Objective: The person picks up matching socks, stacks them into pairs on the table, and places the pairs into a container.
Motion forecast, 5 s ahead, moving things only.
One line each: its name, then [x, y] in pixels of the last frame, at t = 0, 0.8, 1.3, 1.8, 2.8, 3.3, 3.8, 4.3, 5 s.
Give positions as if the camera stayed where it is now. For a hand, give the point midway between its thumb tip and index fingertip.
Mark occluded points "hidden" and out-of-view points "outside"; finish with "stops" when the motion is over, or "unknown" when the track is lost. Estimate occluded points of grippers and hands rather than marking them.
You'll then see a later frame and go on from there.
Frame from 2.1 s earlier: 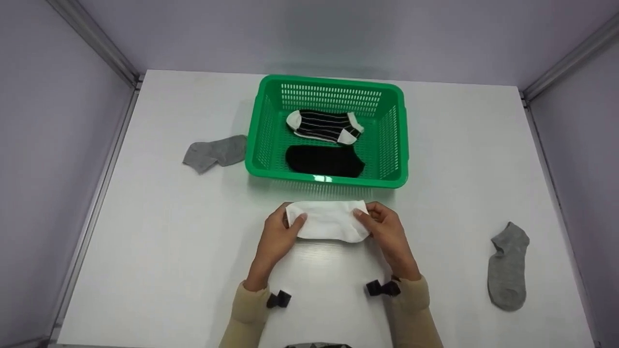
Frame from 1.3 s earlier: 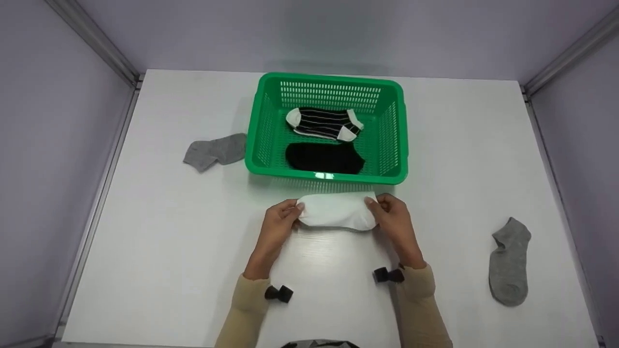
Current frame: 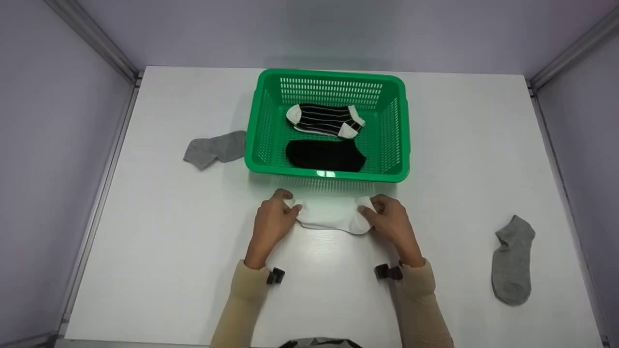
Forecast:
right hand: [364, 204] [365, 199] [372, 192] [361, 203] [368, 201] [364, 201] [358, 207] [351, 216] [352, 214]

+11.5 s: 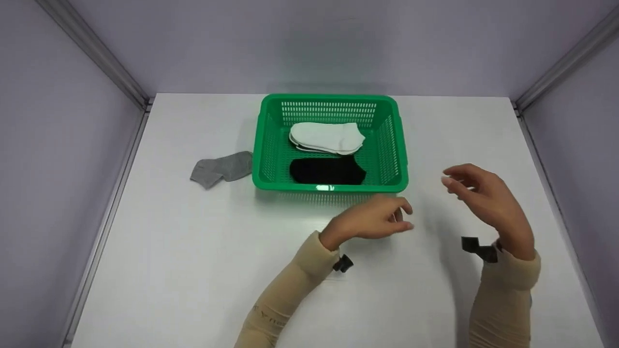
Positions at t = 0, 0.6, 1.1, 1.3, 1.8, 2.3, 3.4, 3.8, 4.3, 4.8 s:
gray ankle sock: hidden [504, 264] [451, 258] [442, 256] [425, 253] [401, 241] [339, 232] stops

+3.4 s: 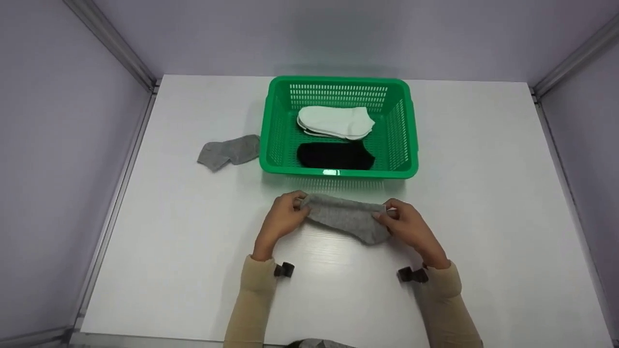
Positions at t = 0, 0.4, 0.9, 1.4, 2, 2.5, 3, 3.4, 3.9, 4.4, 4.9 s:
gray ankle sock: [346, 217] [346, 220] [342, 216] [344, 216] [338, 215] [328, 214] [352, 215] stops
second gray ankle sock: [228, 151] [228, 151] [228, 151] [228, 151] [228, 151] [228, 151] [228, 151] [228, 151] [233, 152] [231, 174] [242, 191]
left hand: [312, 201] [303, 214] [320, 202] [328, 212] [320, 212] [309, 209] [269, 191] [244, 174] [225, 158] [222, 173] [237, 185]
right hand: [377, 214] [378, 211] [370, 212] [366, 214] [360, 217] [339, 210] [289, 201] [256, 182] [248, 161] [254, 179] [267, 193]

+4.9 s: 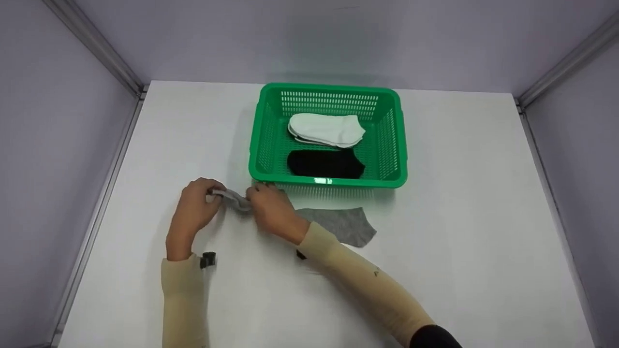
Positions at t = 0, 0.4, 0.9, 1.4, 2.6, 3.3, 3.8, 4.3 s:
second gray ankle sock: [230, 198] [291, 204] [333, 223] [330, 226] [329, 226] [331, 212] [330, 226] [333, 226]
left hand: [225, 192] [269, 204] [305, 224] [300, 215] [294, 210] [296, 219] [300, 229] [307, 216]
right hand: [255, 200] [322, 208] [370, 225] [367, 218] [364, 220] [368, 216] [363, 225] [368, 216]

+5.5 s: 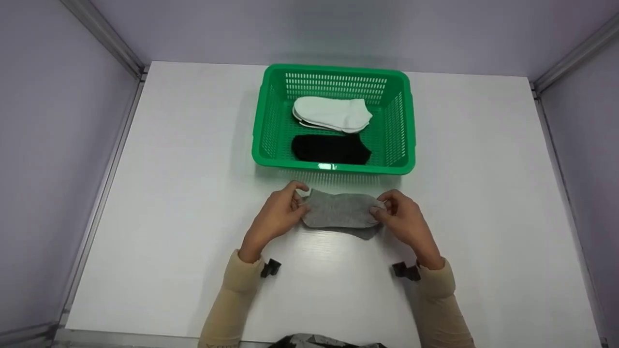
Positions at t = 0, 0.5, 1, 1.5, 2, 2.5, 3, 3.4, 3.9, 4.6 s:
left hand: [311, 197] [329, 206] [340, 210] [329, 193] [315, 194] [312, 196] [310, 201] [314, 207] stops
right hand: [374, 205] [367, 200] [351, 196] [351, 215] [364, 198] [367, 205] [369, 208] [366, 215] [373, 213] [367, 215]

